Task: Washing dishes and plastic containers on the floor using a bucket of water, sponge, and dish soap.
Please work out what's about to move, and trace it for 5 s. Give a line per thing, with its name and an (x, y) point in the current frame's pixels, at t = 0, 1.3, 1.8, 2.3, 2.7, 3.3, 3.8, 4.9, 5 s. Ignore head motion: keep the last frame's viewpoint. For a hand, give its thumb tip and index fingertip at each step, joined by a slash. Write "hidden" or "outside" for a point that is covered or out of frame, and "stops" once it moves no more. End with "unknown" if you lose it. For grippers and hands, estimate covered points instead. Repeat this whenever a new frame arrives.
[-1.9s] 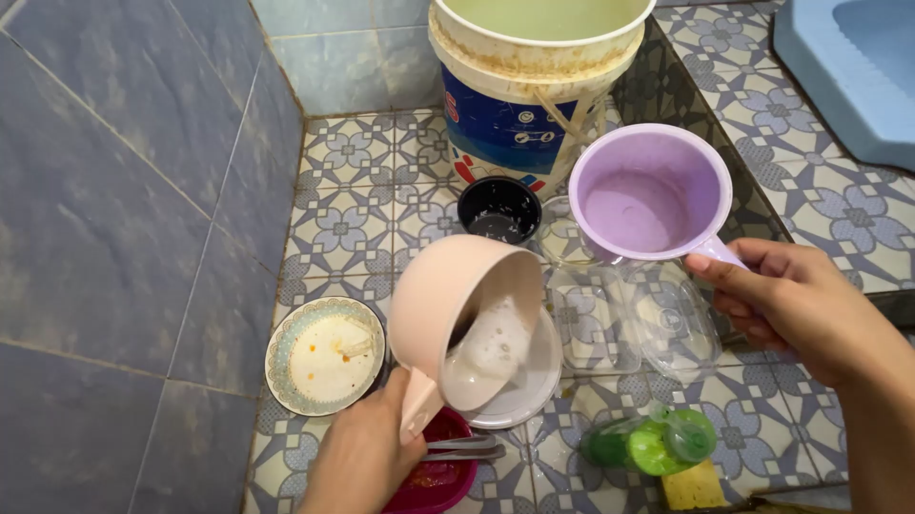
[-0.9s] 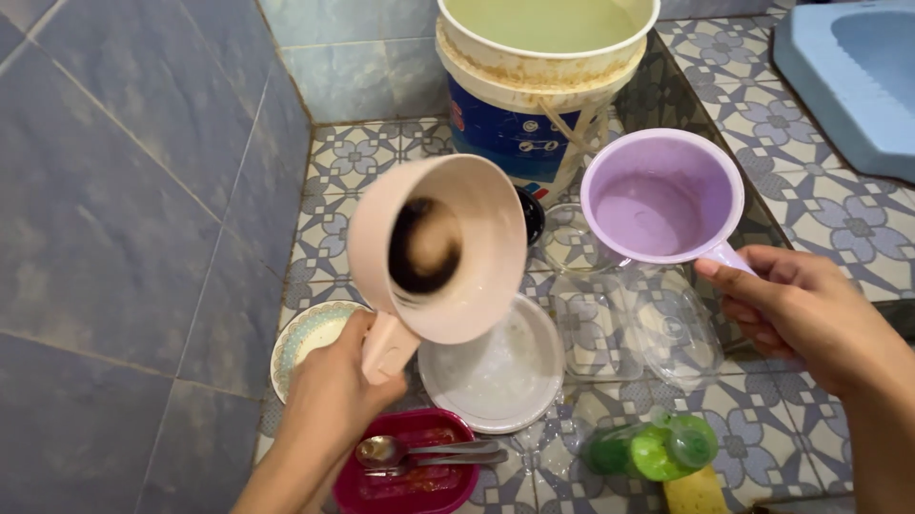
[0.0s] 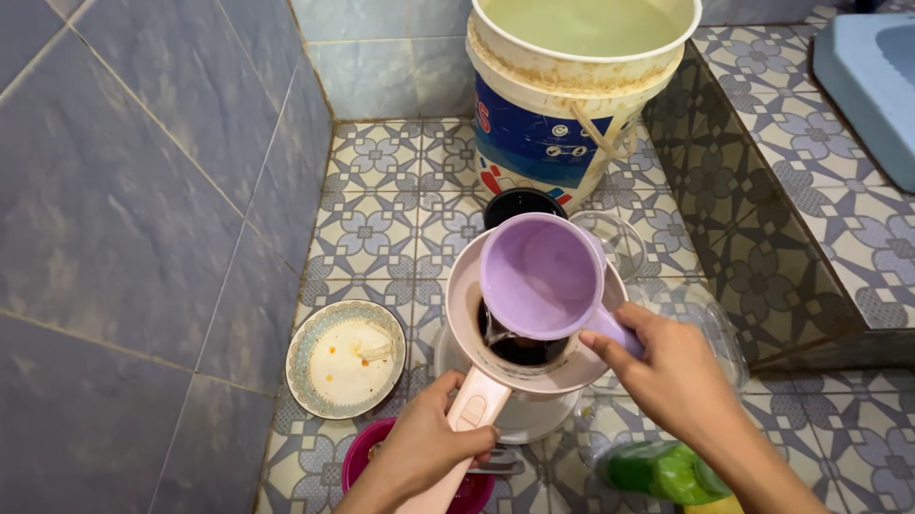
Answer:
pale pink saucepan with scorched bottom: (523, 331) (530, 325) (531, 319) (537, 305) (544, 314) (548, 321) (551, 329) (571, 340) (571, 347)
purple plastic water dipper: (543, 276) (567, 222) (563, 230) outside outside outside stops
left hand: (491, 436)/(484, 399) (493, 440)/(488, 406) (497, 431)/(491, 395) (491, 431)/(491, 386) (493, 429)/(486, 390) (495, 443)/(490, 397) (498, 452)/(490, 407) (506, 458)/(505, 410) (503, 462)/(502, 412)
right hand: (581, 333)/(615, 344) (611, 300)/(645, 305) (609, 319)/(639, 321) (667, 94)/(669, 100) outside (567, 359)/(556, 361) (534, 286)/(527, 275) (584, 410)/(587, 399) (536, 405)/(547, 409)

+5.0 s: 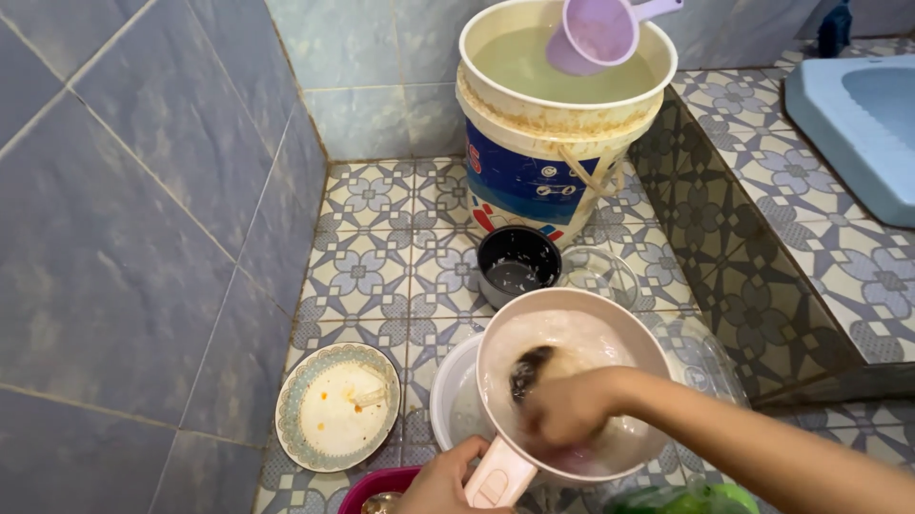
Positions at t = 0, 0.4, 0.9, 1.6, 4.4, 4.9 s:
pale pink saucepan with scorched bottom: (572, 385) (573, 377) (575, 411) (522, 372) hidden hidden
purple plastic water dipper: (595, 34) (595, 34) (595, 34) (595, 34) (533, 23) outside
left hand: (506, 510)/(504, 455) (510, 508)/(505, 454) outside/(511, 473) (493, 507)/(463, 441) unknown
right hand: (539, 448)/(550, 452) (570, 339)/(559, 316) (530, 439)/(533, 465) (503, 406)/(504, 419) (558, 87)/(575, 72) (566, 48)/(575, 69)

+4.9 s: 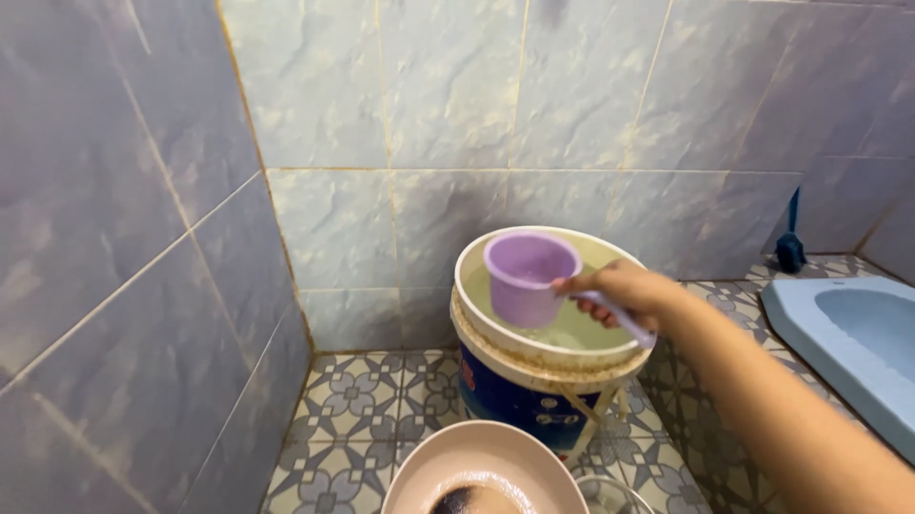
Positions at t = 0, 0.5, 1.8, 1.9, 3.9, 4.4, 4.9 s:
purple plastic water dipper: (530, 277) (604, 372) outside outside (559, 254) (533, 311) (591, 449)
right hand: (559, 289)/(569, 307) (695, 399)/(688, 423) outside outside (565, 295)/(572, 305) (583, 349)/(595, 317) outside

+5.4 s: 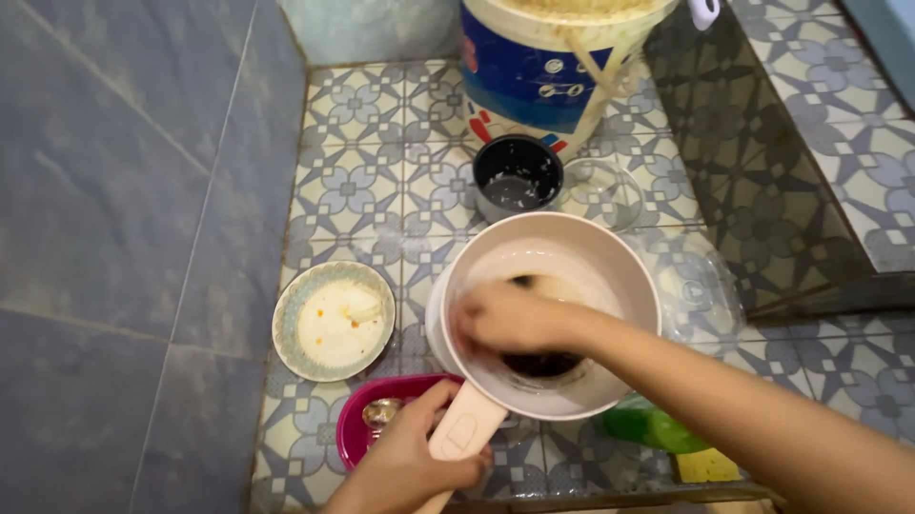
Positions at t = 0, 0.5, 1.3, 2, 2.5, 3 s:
pale pink saucepan with scorched bottom: (550, 316) (550, 315) (560, 326) (510, 284) (524, 271) (523, 270)
left hand: (484, 471)/(488, 413) (489, 465)/(491, 411) (484, 470)/(488, 414) (455, 415)/(453, 338) (428, 398)/(438, 327) (398, 366)/(415, 313)
right hand: (473, 328)/(470, 339) (573, 376)/(580, 369) (551, 387)/(548, 378) (551, 208)/(534, 213) (612, 270)/(600, 254) (616, 304)/(601, 284)

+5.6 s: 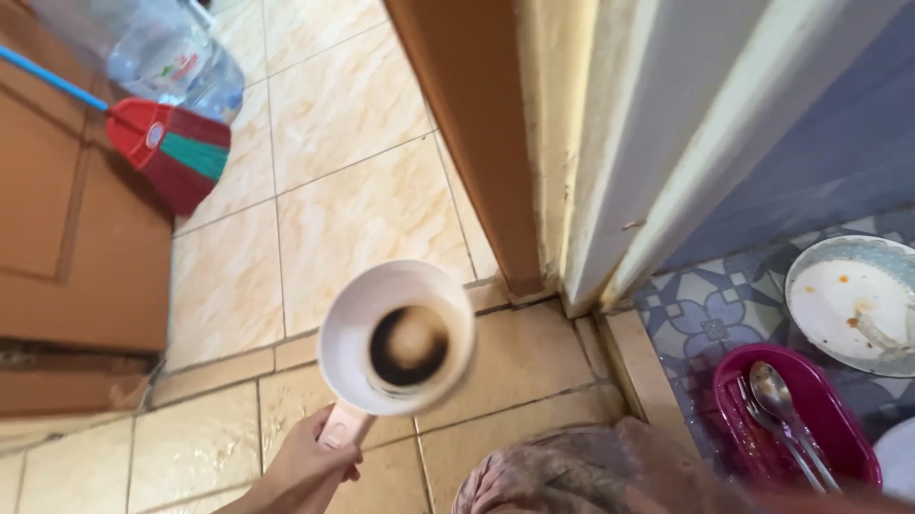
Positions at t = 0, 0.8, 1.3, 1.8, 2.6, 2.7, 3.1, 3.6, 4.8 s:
pale pink saucepan with scorched bottom: (397, 338) (374, 193) hidden hidden hidden hidden hidden hidden hidden
left hand: (360, 450)/(364, 423) (374, 247)/(373, 257) (427, 223)/(424, 218) (885, 445)/outside outside outside unknown

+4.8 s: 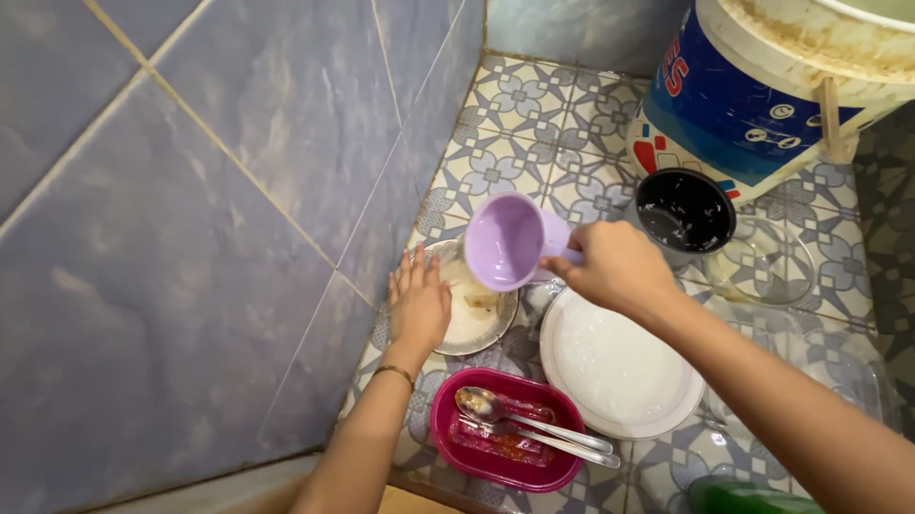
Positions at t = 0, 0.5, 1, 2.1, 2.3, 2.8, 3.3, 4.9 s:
purple plastic water dipper: (512, 241) (519, 281) (501, 258) (541, 407) (552, 413) (537, 419) outside hidden
left hand: (445, 286)/(435, 257) (462, 299)/(449, 264) (446, 307)/(435, 273) (475, 430)/(469, 383) (480, 431)/(474, 383) (489, 434)/(483, 380) (617, 212)/(617, 152) (626, 246)/(598, 218)
right hand: (544, 268)/(575, 268) (556, 301)/(587, 293) (557, 287)/(587, 290) (617, 449)/(657, 441) (629, 467)/(655, 445) (622, 487)/(640, 470) outside unknown

